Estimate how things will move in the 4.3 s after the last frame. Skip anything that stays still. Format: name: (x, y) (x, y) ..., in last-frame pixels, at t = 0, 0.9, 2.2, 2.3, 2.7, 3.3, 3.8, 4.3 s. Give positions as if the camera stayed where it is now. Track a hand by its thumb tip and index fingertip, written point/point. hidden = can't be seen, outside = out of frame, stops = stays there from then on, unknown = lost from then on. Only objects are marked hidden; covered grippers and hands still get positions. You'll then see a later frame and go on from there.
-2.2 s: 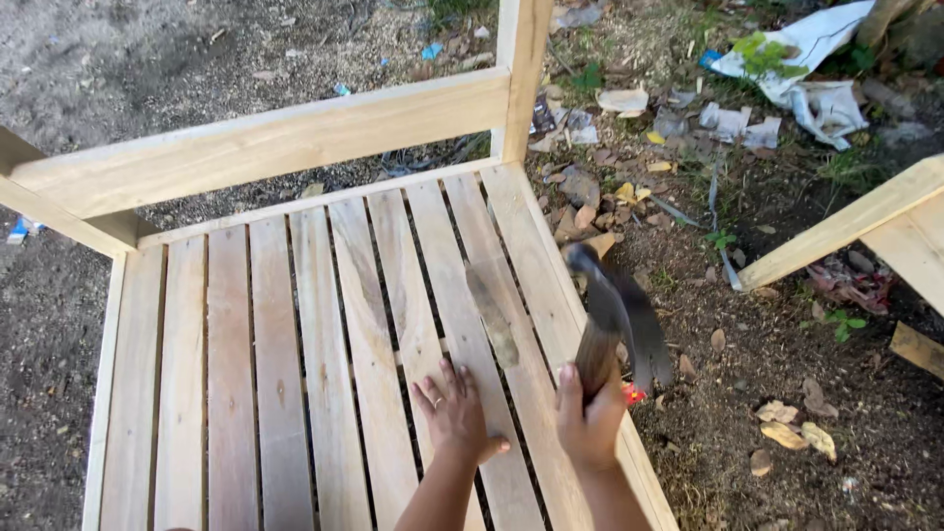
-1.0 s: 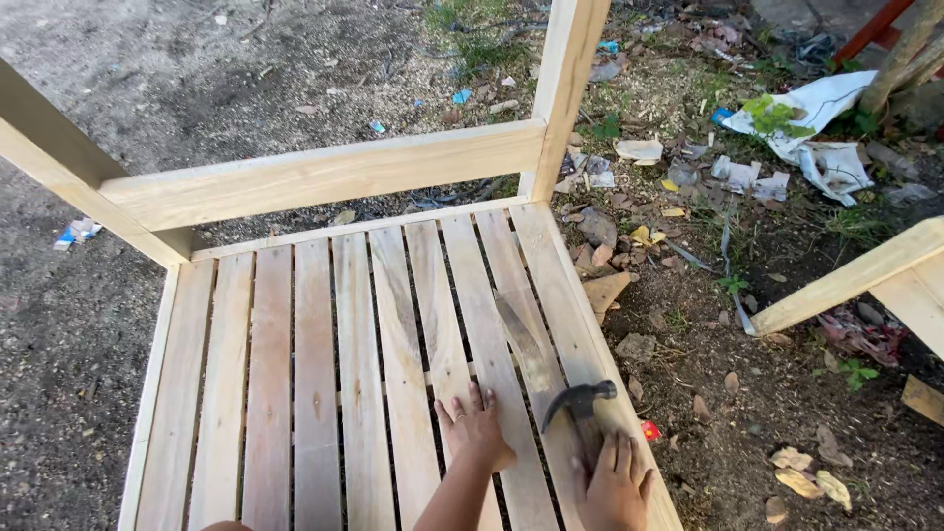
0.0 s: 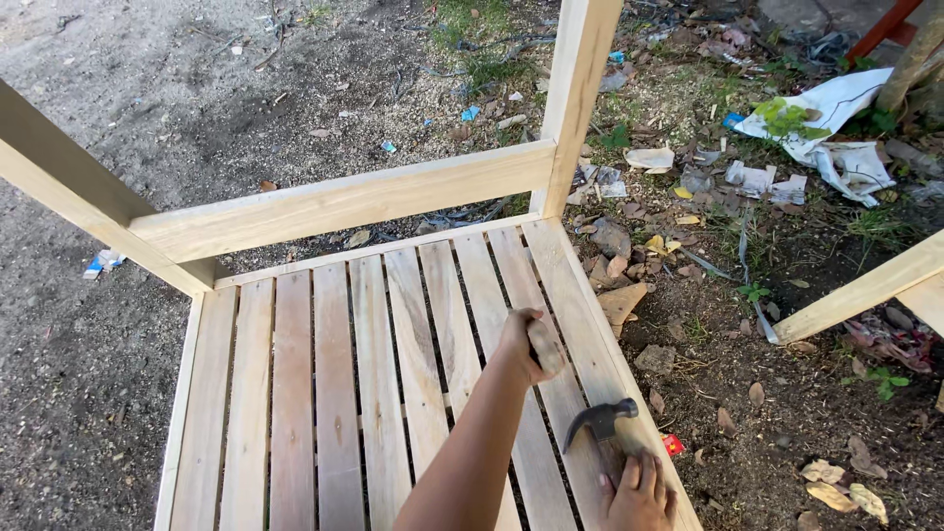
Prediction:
claw hammer with wooden handle: (611, 450) (654, 378) outside outside outside outside outside outside
small wooden block: (541, 342) (490, 406) (483, 482) (484, 491) (468, 513) (449, 519) (453, 491) outside
left hand: (564, 324)/(533, 312) (495, 486)/(493, 416) (499, 496)/(500, 435) (505, 512)/(502, 443) outside/(480, 472) outside/(467, 464) (481, 494)/(482, 418) outside
right hand: (599, 469)/(637, 443) (649, 419)/(658, 433) outside outside outside outside outside outside

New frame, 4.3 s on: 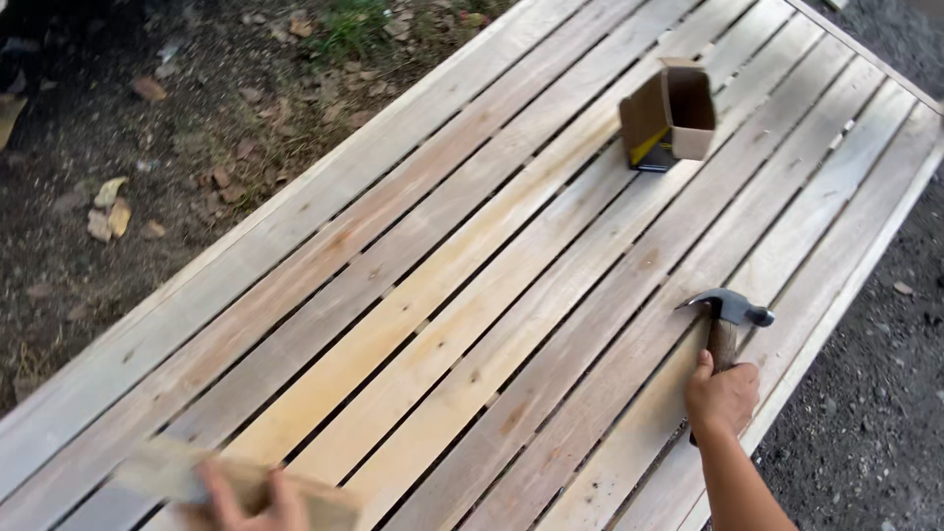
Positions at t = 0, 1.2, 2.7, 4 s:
claw hammer with wooden handle: (723, 339) (736, 309) (781, 313) (845, 326)
small wooden block: (239, 487) (719, 267) (746, 272) (750, 274)
left hand: (272, 460)/(196, 453) (689, 298)/(708, 249) (727, 303)/(693, 235) (717, 300)/(708, 254)
right hand: (697, 347)/(731, 365) (715, 319)/(751, 316) (767, 317)/(789, 340) (822, 315)/(814, 325)

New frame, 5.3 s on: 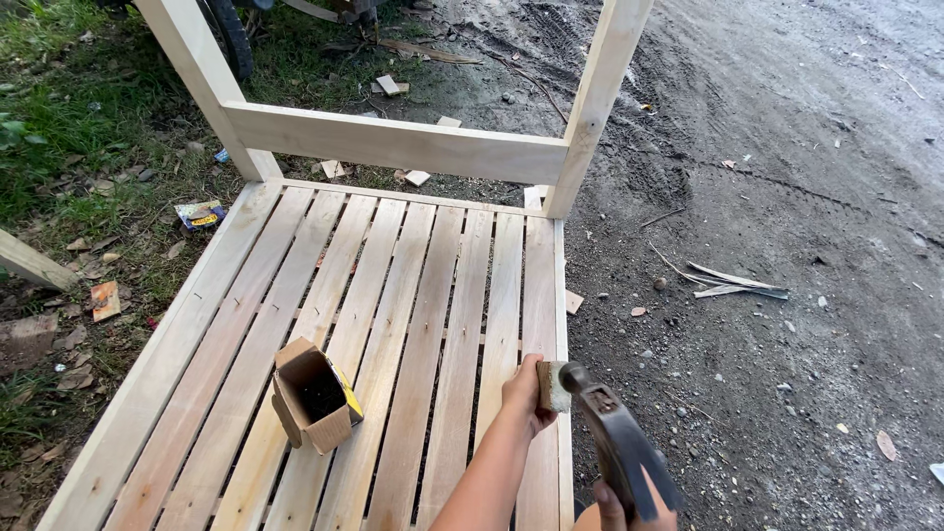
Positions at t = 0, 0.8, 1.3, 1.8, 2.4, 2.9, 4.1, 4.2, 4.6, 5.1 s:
claw hammer with wooden handle: (622, 457) (636, 400) (610, 402) (601, 415) (605, 393) (506, 392) (538, 357) (530, 365) (514, 373) (541, 321)
left hand: (538, 353)/(547, 367) (484, 385)/(484, 383) (437, 419)/(427, 385) (447, 429)/(425, 392) (448, 429)/(424, 390) (431, 417)/(412, 376) (430, 427)/(416, 389) (430, 427)/(416, 389) (431, 420)/(415, 382) (507, 413)/(497, 331)
right hand: (602, 475)/(616, 444) (627, 431)/(623, 442) (603, 436)/(601, 452) (592, 447)/(597, 458) (579, 435)/(590, 432) (489, 418)/(496, 422) (509, 387)/(513, 402) (503, 388)/(514, 402) (500, 386)/(503, 405) (519, 355)/(525, 352)

